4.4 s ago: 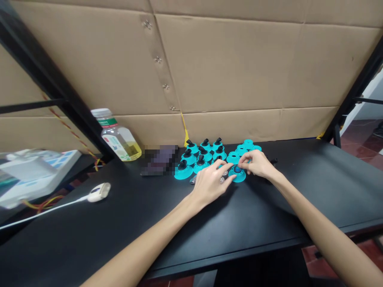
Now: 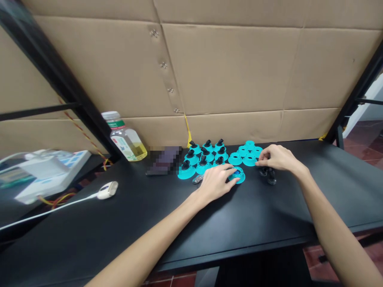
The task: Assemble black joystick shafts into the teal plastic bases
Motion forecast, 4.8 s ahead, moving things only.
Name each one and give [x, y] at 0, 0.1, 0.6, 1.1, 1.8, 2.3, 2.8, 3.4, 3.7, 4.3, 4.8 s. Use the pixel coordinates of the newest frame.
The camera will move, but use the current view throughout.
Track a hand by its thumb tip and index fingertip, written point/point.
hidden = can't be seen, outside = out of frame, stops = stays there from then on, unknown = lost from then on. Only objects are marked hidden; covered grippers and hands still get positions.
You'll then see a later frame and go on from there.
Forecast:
black joystick shaft: [263, 170] [264, 171] [256, 170] [241, 170] [241, 171] [240, 172] [239, 172] [239, 170] stops
left hand: [238, 177]/[237, 172] [238, 177]/[238, 172] [239, 177]/[237, 167] [242, 180]/[233, 159] [244, 181]/[236, 163] [245, 181]/[238, 168] [244, 182]/[238, 167] [240, 182]/[232, 159] [242, 181]/[232, 160] [243, 183]/[233, 161] [242, 185]/[233, 163]
right hand: [258, 164]/[262, 165] [259, 168]/[265, 168] [259, 171]/[257, 170] [245, 169]/[241, 168] [243, 170]/[240, 172] [245, 170]/[249, 176] [240, 172]/[248, 176] [235, 170]/[242, 172] [235, 165]/[245, 172] [237, 158]/[242, 165] [241, 166]/[235, 168]

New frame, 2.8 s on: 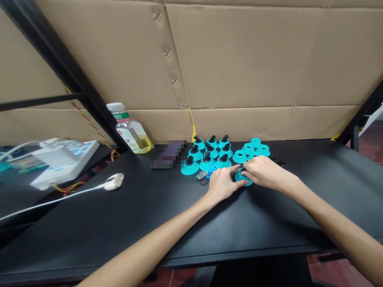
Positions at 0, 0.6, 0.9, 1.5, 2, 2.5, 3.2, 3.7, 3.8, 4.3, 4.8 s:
teal plastic base: [244, 178] [242, 179] [244, 179] [244, 177] [243, 179] [243, 177] [244, 178] [247, 181] [247, 180] [247, 177] [247, 171]
black joystick shaft: [244, 171] [244, 169] [244, 168] [244, 166] [243, 168] [243, 169] [245, 170] [248, 172] [248, 171] [249, 171] [249, 165]
left hand: [248, 181]/[242, 166] [244, 181]/[237, 157] [246, 180]/[236, 157] [247, 183]/[237, 159] [246, 184]/[237, 161] [247, 181]/[238, 158] [250, 181]/[244, 168] [251, 184]/[247, 171] [251, 184]/[247, 172] [252, 181]/[246, 168] [252, 172]/[246, 162]
right hand: [245, 171]/[252, 175] [240, 169]/[246, 171] [239, 164]/[250, 171] [242, 157]/[247, 164] [246, 165]/[239, 167] [244, 167]/[250, 168] [248, 169]/[243, 172] [253, 169]/[244, 174] [253, 169]/[244, 175] [250, 169]/[248, 173] [248, 163]/[245, 165]

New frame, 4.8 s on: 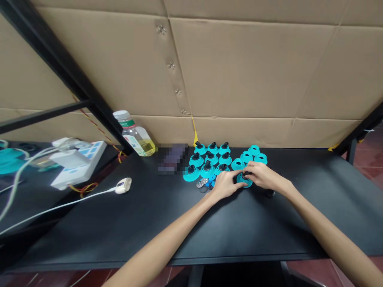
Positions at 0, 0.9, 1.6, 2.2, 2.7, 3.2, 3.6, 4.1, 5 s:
teal plastic base: [244, 180] [244, 184] [245, 185] [247, 184] [246, 184] [247, 187] stops
black joystick shaft: [246, 175] [246, 177] [247, 180] [249, 178] [247, 179] [247, 182] [249, 182] [249, 180] [251, 183]
left hand: [248, 183]/[244, 171] [247, 189]/[244, 174] [247, 188]/[244, 175] [250, 187]/[246, 177] [249, 189]/[246, 175] [250, 190]/[246, 177] stops
right hand: [246, 174]/[243, 175] [248, 178]/[249, 181] [249, 183]/[242, 181] [244, 177]/[247, 177] [244, 170]/[258, 179] [248, 178]/[255, 182] [245, 174]/[256, 185] [245, 181]/[247, 182] [246, 172]/[256, 180]

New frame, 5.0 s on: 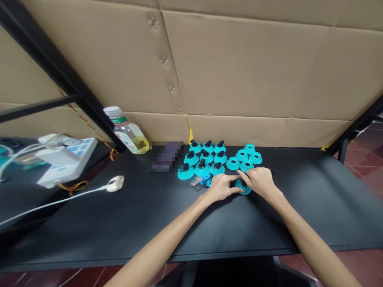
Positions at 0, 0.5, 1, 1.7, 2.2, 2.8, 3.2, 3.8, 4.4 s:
teal plastic base: [243, 187] [242, 186] [241, 184] [238, 184] [236, 182] [237, 180] [236, 179] [237, 183] [235, 185]
black joystick shaft: [245, 182] [244, 179] [243, 178] [240, 178] [239, 176] [239, 175] [240, 174] [241, 179] [238, 180]
left hand: [244, 191]/[242, 178] [244, 190]/[243, 175] [244, 188]/[241, 175] [237, 190]/[241, 166] [240, 185]/[241, 164] [235, 185]/[239, 164] [239, 183]/[238, 161] [242, 187]/[236, 165] [241, 188]/[236, 170]
right hand: [240, 171]/[250, 179] [246, 179]/[241, 176] [242, 178]/[247, 178] [239, 179]/[241, 179] [240, 178]/[239, 176] [240, 177]/[236, 172] [242, 176]/[238, 171] [242, 180]/[240, 174] [239, 181]/[240, 177]

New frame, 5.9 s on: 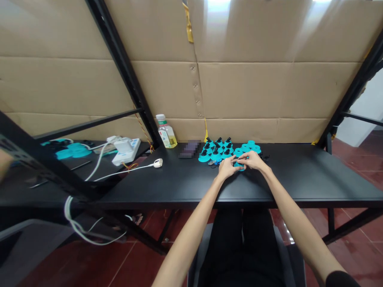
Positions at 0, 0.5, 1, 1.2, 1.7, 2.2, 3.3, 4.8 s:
teal plastic base: [240, 166] [240, 166] [241, 167] [241, 167] [241, 167] [243, 165] [236, 144] [236, 144]
black joystick shaft: [241, 160] hidden hidden hidden [241, 162] [243, 160] [237, 140] [237, 140]
teal plastic base: [251, 143] [251, 143] [251, 143] [251, 143] [251, 143] [251, 143] [244, 137] [237, 163]
right hand: [237, 161]/[238, 163] [235, 159]/[241, 163] [234, 162]/[241, 163] [237, 160]/[239, 161] [239, 158]/[239, 160] [241, 157]/[243, 159] [237, 140]/[240, 139] [235, 155]/[239, 160]

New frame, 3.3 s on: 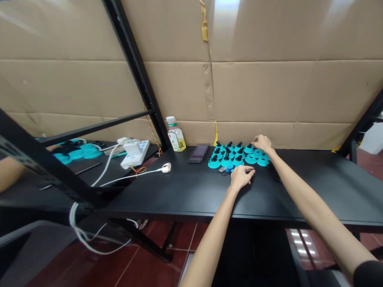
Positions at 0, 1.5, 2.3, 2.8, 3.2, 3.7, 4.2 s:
teal plastic base: [257, 141] [251, 170] stops
small metal disc: hidden hidden [250, 155] [250, 155] [251, 162] [252, 166] [251, 166]
left hand: [254, 171]/[254, 169] [225, 167]/[226, 168] [251, 152]/[250, 156] [252, 155]/[249, 158] [249, 160]/[249, 160] [247, 170]/[251, 158] [253, 172]/[252, 159]
right hand: [251, 144]/[253, 143] [249, 162]/[253, 166] [251, 154]/[250, 158] [251, 157]/[250, 155] [251, 165]/[250, 163] [251, 169]/[250, 167] [252, 168]/[250, 165]

